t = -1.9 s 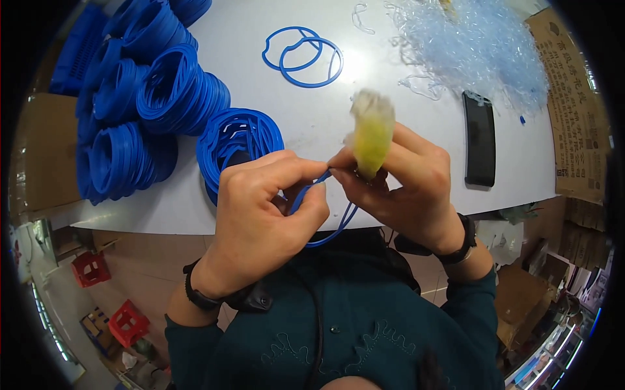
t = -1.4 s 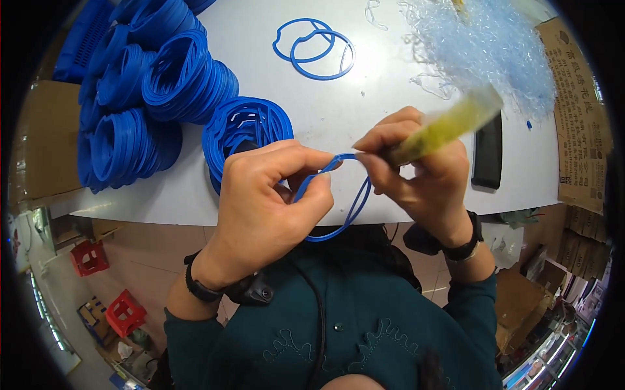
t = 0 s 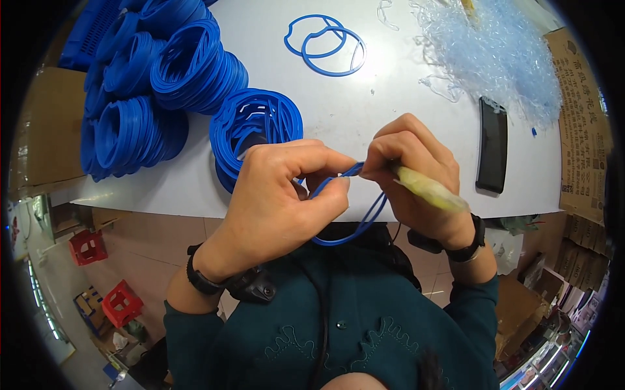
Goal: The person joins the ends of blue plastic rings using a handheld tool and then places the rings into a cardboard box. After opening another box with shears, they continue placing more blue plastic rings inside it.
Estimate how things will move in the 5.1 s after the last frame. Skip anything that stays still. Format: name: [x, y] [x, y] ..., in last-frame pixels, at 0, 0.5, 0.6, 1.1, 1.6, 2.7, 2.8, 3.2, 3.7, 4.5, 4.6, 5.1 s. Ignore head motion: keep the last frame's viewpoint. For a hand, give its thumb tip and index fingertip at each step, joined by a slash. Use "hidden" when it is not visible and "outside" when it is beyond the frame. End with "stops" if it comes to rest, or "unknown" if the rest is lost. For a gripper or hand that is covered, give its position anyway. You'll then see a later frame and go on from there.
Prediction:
blue plastic ring: [348, 203] [346, 197] [350, 181] [346, 192] [352, 197] [228, 142] [247, 139] [259, 130] hidden hidden hidden hidden
blue plastic ring: [333, 52] [333, 52] [333, 52] [333, 52] [333, 52] [333, 52] [333, 52] [340, 65] [354, 135] [345, 200] stops
yellow wrapped cutting tool: [427, 188] [403, 203] [419, 233] [416, 203] [404, 233] [517, 17] outside [358, 12] [447, 55] [435, 138] [434, 138] [432, 131]
left hand: [336, 181]/[346, 172] [337, 173]/[344, 163] [332, 168]/[342, 161] [337, 174]/[344, 162] [348, 167]/[356, 170] [191, 109]/[204, 112] [219, 109]/[227, 115] [228, 107]/[224, 108] [333, 114]/[338, 101] [341, 171]/[352, 158] stops
right hand: [362, 171]/[372, 160] [366, 166]/[371, 157] [370, 173]/[373, 164] [373, 157]/[374, 146] [370, 171]/[376, 163] [503, 28]/[501, 15] [460, 7]/outside [355, 38]/[371, 43] [405, 98]/[408, 89] [405, 142]/[385, 126] [403, 142]/[384, 125] [401, 133]/[384, 120]

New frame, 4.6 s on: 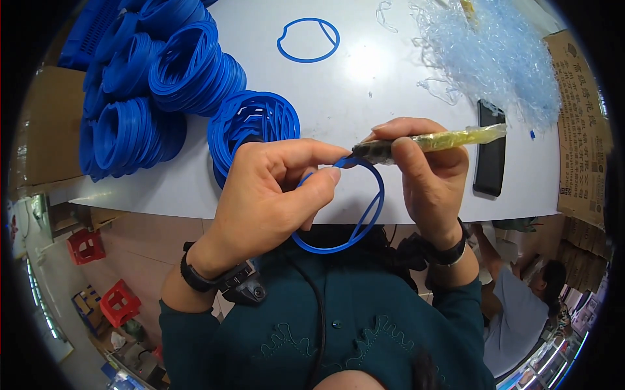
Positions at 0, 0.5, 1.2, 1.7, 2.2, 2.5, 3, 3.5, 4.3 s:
blue plastic ring: [338, 205] [336, 203] [342, 196] [346, 190] [345, 190] [341, 192] [353, 201] [345, 198] [242, 141]
yellow wrapped cutting tool: [430, 142] [428, 135] [423, 134] [427, 137] [425, 139] [418, 135] [402, 121] [423, 243] [471, 213]
left hand: [335, 176]/[347, 163] [336, 177]/[345, 163] [339, 169]/[346, 154] [329, 161]/[342, 139] [335, 165]/[343, 144] [334, 166]/[341, 148] [341, 175]/[351, 155] [351, 174]/[355, 155] [192, 109]/[209, 111]
right hand: [398, 146]/[379, 129] [396, 138]/[379, 124] [400, 129]/[375, 122] [420, 128]/[387, 115] [408, 131]/[383, 115] [404, 129]/[375, 116] [415, 113]/[380, 124] [366, 157]/[368, 149] [417, 148]/[426, 153]

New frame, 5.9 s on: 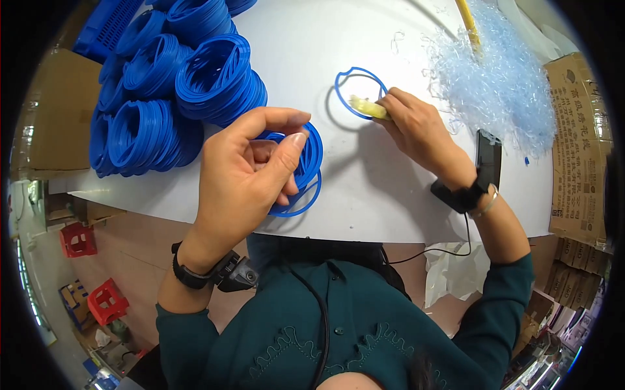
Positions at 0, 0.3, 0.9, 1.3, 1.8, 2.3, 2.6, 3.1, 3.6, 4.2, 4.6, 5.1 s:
blue plastic ring: [361, 94] [370, 151] [371, 217] [354, 231] [354, 232] [351, 232] [353, 230] [350, 227] [350, 227] [353, 238] [348, 227] [357, 221]
yellow wrapped cutting tool: [370, 108] [374, 251] [452, 176] [444, 194] [442, 197] [437, 182] [438, 184] [435, 182] [429, 176] [438, 174] [453, 238] [410, 271]
left hand: [300, 139]/[301, 129] [360, 138]/[365, 128] [350, 187]/[357, 180] [358, 203]/[368, 191] [358, 202]/[365, 191] [356, 201]/[366, 193] [359, 199]/[369, 191] [356, 195]/[364, 186] [357, 202]/[365, 189] [359, 203]/[369, 194] [346, 206]/[360, 189] [359, 197]/[363, 201]
right hand: [384, 118]/[382, 107] [389, 204]/[386, 192] [401, 179]/[399, 154] [391, 197]/[393, 176] [384, 199]/[386, 179] [389, 192]/[385, 175] [394, 188]/[390, 171] [389, 185]/[384, 167] [390, 185]/[383, 169] [400, 203]/[391, 190] [376, 196]/[390, 190] [378, 192]/[382, 187]

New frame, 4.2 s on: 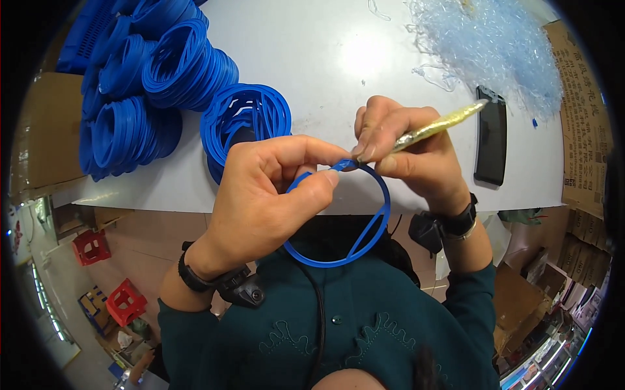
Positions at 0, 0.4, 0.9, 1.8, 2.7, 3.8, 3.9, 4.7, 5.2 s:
blue plastic ring: [337, 213] [333, 200] [343, 192] [223, 145] [257, 124] hidden hidden hidden hidden
yellow wrapped cutting tool: [425, 131] [450, 210] [401, 250] [476, 166] [287, 55] [302, 96] [327, 70] [379, 70] [379, 70]
stack of blue plastic rings: [245, 128] [245, 128] [245, 128] [245, 128] [245, 128] [254, 157] [245, 162] [258, 157] [261, 163]
left hand: [332, 172]/[346, 161] [319, 176]/[336, 156] [331, 165]/[340, 170] [159, 115]/[173, 120] [207, 182]/[193, 156] [241, 155]/[215, 112] [250, 148]/[218, 108] [230, 133]/[230, 121] [237, 138]/[252, 112]
right hand: [381, 169]/[370, 154] [354, 163]/[365, 153] [357, 158]/[356, 151] [430, 115]/[430, 111] [280, 77]/[299, 75] [291, 130]/[325, 112] [323, 101]/[351, 100] [300, 176]/[292, 129] [299, 187]/[294, 133]

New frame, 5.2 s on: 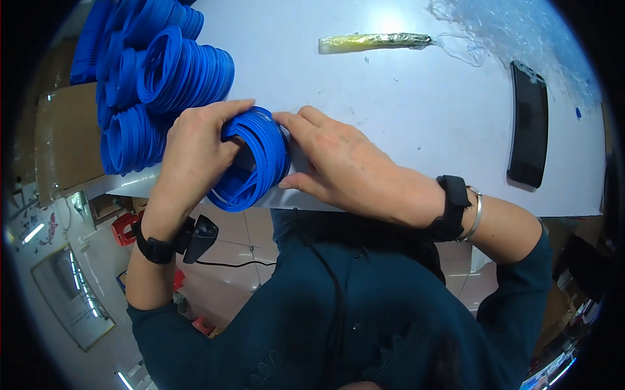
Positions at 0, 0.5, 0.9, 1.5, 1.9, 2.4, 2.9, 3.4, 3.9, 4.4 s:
stack of blue plastic rings: [248, 158] [249, 149] [247, 147] [250, 148] [251, 147] [255, 145] [233, 151] [222, 150] [222, 146] [233, 122]
left hand: [230, 132]/[244, 104] [230, 126]/[241, 107] [235, 119]/[243, 101] [242, 121]/[248, 100] [244, 119]/[248, 100] [245, 112]/[249, 99] [227, 139]/[220, 85] [254, 185]/[210, 117] [261, 173]/[206, 110] [272, 154]/[223, 91]
right hand: [292, 179]/[282, 123] [297, 157]/[289, 124] [302, 155]/[293, 131] [283, 87]/[274, 80] [312, 139]/[307, 127] [322, 100]/[327, 92] [284, 153]/[239, 132] [286, 152]/[239, 87] [290, 164]/[278, 78] [304, 141]/[290, 50]

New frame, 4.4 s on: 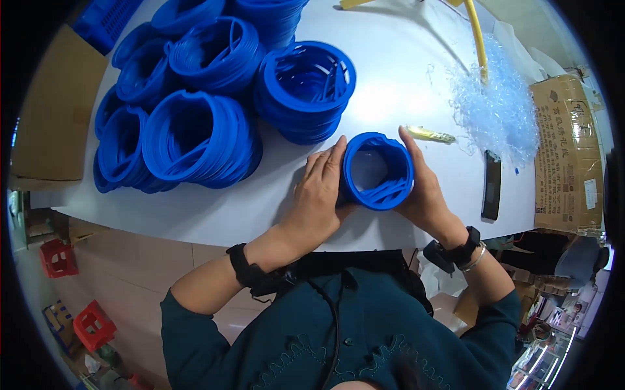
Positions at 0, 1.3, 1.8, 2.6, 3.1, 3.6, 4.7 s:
stack of blue plastic rings: [377, 172] [317, 25] [303, 18] [303, 18] [303, 18] [303, 18] hidden
open brown cardboard box: [55, 109] [55, 109] [55, 109] [48, 112] [58, 92] [78, 98] [85, 84]
left hand: [352, 205]/[345, 136] [307, 185]/[316, 152] [311, 186]/[321, 159] unknown
right hand: [377, 197]/[403, 128] [320, 55]/[331, 12] [320, 54]/[330, 12] [479, 44]/[473, 36] outside outside unknown

